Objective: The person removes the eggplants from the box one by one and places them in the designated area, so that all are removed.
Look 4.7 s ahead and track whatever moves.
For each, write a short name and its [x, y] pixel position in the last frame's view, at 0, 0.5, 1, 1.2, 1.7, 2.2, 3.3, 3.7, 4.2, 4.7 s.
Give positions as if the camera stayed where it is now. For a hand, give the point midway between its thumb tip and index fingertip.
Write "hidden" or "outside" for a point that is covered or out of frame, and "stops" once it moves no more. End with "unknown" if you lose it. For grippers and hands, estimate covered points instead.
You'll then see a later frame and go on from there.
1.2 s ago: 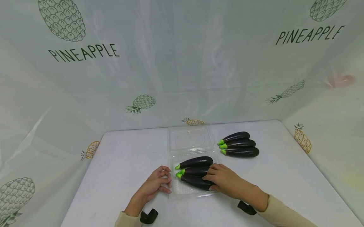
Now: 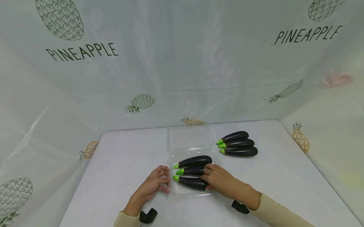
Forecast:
dark purple eggplant with green stem: [195, 183] [194, 181] [198, 174] [202, 171] [214, 164] [227, 159] [249, 154] [252, 156] [247, 162] [245, 165]
right hand: [205, 187] [205, 184] [212, 178] [216, 175] [228, 168] [240, 162] [262, 158] [263, 160] [260, 166] [257, 167]

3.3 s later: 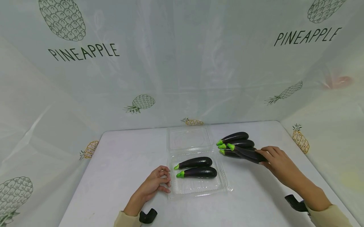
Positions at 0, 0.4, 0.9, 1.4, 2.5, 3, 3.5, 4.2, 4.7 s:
dark purple eggplant with green stem: [249, 154] [251, 156] [247, 163] [244, 165] [243, 161] stops
right hand: [262, 159] [263, 161] [260, 167] [257, 168] [256, 165] [243, 166] [228, 170] [211, 173] [206, 175]

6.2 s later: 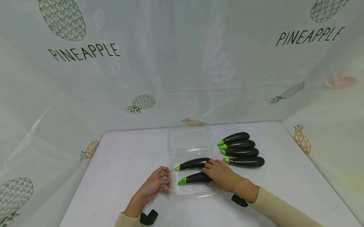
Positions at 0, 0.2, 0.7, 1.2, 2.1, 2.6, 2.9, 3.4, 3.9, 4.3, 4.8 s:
dark purple eggplant with green stem: [198, 178] [198, 178] [199, 178] [201, 174] [214, 166] [227, 163] [235, 161] [246, 160] [252, 161] [251, 167] [249, 169]
right hand: [208, 181] [208, 181] [209, 180] [212, 176] [226, 168] [238, 166] [247, 165] [258, 163] [264, 165] [262, 170] [260, 173]

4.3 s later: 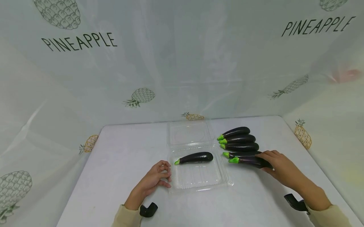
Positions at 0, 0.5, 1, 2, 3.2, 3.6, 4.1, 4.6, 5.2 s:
dark purple eggplant with green stem: [251, 162] [249, 164] [247, 167] [247, 169] [251, 169] stops
dark purple eggplant with green stem: [195, 158] [195, 158] [195, 158] [195, 158] [195, 158] [195, 158] [196, 159] [196, 160] [196, 166]
right hand: [263, 165] [260, 168] [258, 170] [254, 171] [213, 162] [206, 162] [204, 162] [203, 164] [205, 167]

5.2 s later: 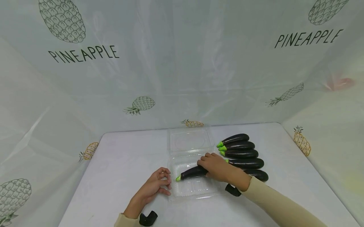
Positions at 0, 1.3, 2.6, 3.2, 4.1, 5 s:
dark purple eggplant with green stem: [195, 172] [224, 166] [256, 176] [256, 183] [253, 186] [249, 184]
right hand: [204, 173] [236, 167] [270, 180] [268, 187] [264, 191] [261, 189]

